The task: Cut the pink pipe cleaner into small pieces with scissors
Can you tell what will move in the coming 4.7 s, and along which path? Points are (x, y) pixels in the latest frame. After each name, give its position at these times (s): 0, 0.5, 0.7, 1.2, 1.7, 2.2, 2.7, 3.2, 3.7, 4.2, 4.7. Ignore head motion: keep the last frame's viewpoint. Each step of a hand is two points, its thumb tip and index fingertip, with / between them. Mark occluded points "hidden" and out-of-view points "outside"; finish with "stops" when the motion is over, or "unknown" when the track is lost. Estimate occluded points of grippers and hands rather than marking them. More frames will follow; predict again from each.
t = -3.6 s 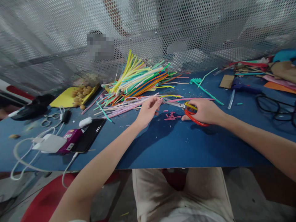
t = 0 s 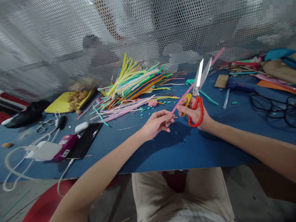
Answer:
scissors with red and yellow handles: (196, 92) (198, 93) (196, 94) (192, 95) (189, 97) (187, 97) (186, 98) (186, 98) stops
long pink pipe cleaner: (197, 81) (201, 74) (196, 80) (197, 78) (195, 77) (188, 83) stops
left hand: (173, 116)/(173, 117) (175, 119)/(177, 121) (174, 118)/(175, 120) (174, 118)/(177, 120) (175, 118)/(176, 121) (172, 116)/(176, 121) (174, 116)/(178, 122) (175, 117)/(178, 123) (177, 119)/(179, 124) stops
right hand: (178, 107)/(184, 105) (177, 111)/(185, 107) (177, 112)/(182, 109) (176, 112)/(182, 109) (175, 115)/(182, 109) stops

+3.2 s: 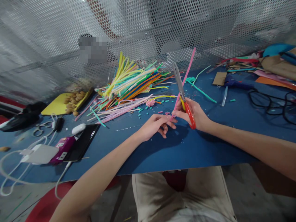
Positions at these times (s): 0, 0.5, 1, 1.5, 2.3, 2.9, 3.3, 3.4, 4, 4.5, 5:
scissors with red and yellow handles: (183, 97) (183, 97) (182, 98) (182, 98) (182, 99) (180, 106) (177, 113) (177, 113) (177, 116) (176, 117) (178, 119)
long pink pipe cleaner: (185, 81) (185, 82) (184, 82) (184, 80) (184, 80) (100, 53) (163, 53) (170, 56) (180, 78) (177, 80) (168, 86)
left hand: (173, 117)/(176, 123) (175, 119)/(177, 124) (175, 120)/(177, 124) (174, 117)/(178, 124) (175, 119)/(175, 126) (149, 102)/(150, 110) (159, 108)/(158, 119) (161, 110)/(159, 121) (162, 112)/(155, 124) (162, 113)/(153, 124) (163, 114)/(154, 126)
right hand: (172, 115)/(178, 108) (172, 115)/(178, 108) (172, 115)/(178, 108) (173, 115)/(178, 108) (173, 114)/(178, 109) (177, 119)/(185, 112) (174, 126)/(181, 119) (173, 126)/(180, 121) (176, 132)/(179, 125) (175, 132)/(181, 126) (178, 131)/(183, 129)

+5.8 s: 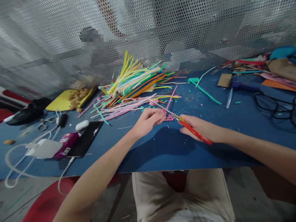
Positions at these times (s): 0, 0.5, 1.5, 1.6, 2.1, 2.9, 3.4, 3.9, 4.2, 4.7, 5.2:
scissors with red and yellow handles: (180, 120) (193, 95) (190, 96) (190, 95) (192, 95) (198, 92) (194, 93) (185, 99) (187, 97) stops
long pink pipe cleaner: (172, 99) (172, 99) (175, 100) (176, 100) (176, 97) (202, 87) (193, 86) (190, 86) (193, 86) (195, 84) (197, 82)
left hand: (166, 113)/(157, 124) (165, 112)/(161, 119) (174, 115)/(167, 116) (174, 116)/(168, 116) (165, 108)/(163, 112) (174, 116)/(173, 118) (164, 117)/(162, 116) (163, 113)/(164, 111) (165, 110)/(166, 110) (177, 115)/(175, 118) (179, 120)/(179, 118)
right hand: (180, 129)/(186, 129) (184, 105)/(192, 107) (182, 108)/(188, 108) (181, 108)/(188, 108) (183, 103)/(192, 108) (179, 109)/(185, 108) (180, 109)/(186, 106) (179, 115)/(183, 109) (179, 113)/(184, 108) stops

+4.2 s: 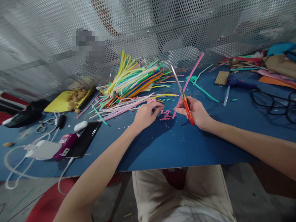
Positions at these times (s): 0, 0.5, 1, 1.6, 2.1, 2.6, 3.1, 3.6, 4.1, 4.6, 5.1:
scissors with red and yellow handles: (183, 95) (185, 95) (185, 94) (183, 97) (183, 96) (183, 96) (183, 96) (185, 97) (181, 108) (179, 114) (179, 116)
long pink pipe cleaner: (187, 84) (188, 82) (190, 80) (189, 79) (190, 77) (191, 76) (191, 75) (147, 49) (154, 48) (188, 61) (186, 81)
left hand: (163, 109)/(163, 109) (174, 114)/(172, 116) (176, 118)/(176, 117) (175, 115)/(176, 116) (175, 115)/(176, 117) (174, 113)/(176, 118) (175, 115)/(176, 117) (158, 102)/(161, 102) (160, 105)/(162, 107) (165, 112)/(166, 115) (167, 114)/(167, 118)
right hand: (177, 112)/(181, 106) (175, 111)/(181, 106) (176, 110)/(182, 105) (174, 112)/(179, 106) (174, 112)/(179, 105) (174, 111)/(179, 106) (174, 110)/(180, 105) (181, 112)/(187, 105) (179, 120)/(186, 114) (180, 129)/(184, 120) (179, 130)/(182, 122)

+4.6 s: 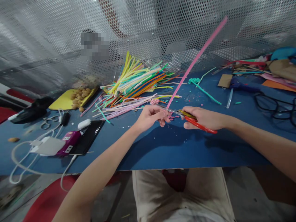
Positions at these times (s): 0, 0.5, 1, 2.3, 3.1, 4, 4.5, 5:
scissors with red and yellow handles: (182, 115) (182, 117) (182, 118) (181, 117) (187, 100) (183, 102) (185, 102) (198, 91)
long pink pipe cleaner: (193, 63) (190, 83) (189, 77) (183, 94) stops
small pink pipe cleaner piece: hidden hidden hidden hidden hidden hidden (177, 113) (184, 103)
left hand: (169, 113)/(170, 116) (170, 114)/(170, 119) (172, 114)/(171, 119) (171, 114)/(169, 119) (166, 112)/(166, 112) (173, 109)/(171, 111) (177, 114)/(176, 116) (176, 102)/(168, 101)
right hand: (182, 129)/(187, 121) (182, 131)/(185, 123) (181, 132)/(187, 126) (185, 125)/(188, 125) (182, 112)/(188, 109) (178, 112)/(182, 109) (179, 112)/(186, 110) (187, 103)/(195, 101)

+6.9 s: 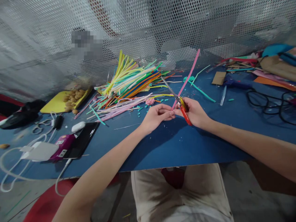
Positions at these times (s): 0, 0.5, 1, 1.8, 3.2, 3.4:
scissors with red and yellow handles: (179, 101) (186, 94) (183, 100) (181, 99) (179, 103) (177, 109)
long pink pipe cleaner: (188, 79) (199, 71) (191, 75) (187, 75) (159, 46) (169, 61)
left hand: (175, 113)/(172, 111) (176, 116)/(175, 115) (174, 113)/(175, 114) (175, 115)/(176, 115) (159, 103)/(161, 103) (163, 108)/(163, 108)
right hand: (172, 113)/(178, 109) (177, 107)/(185, 104) (176, 111)/(181, 106) (175, 111)/(180, 106) (177, 115)/(182, 108) (177, 120)/(181, 114)

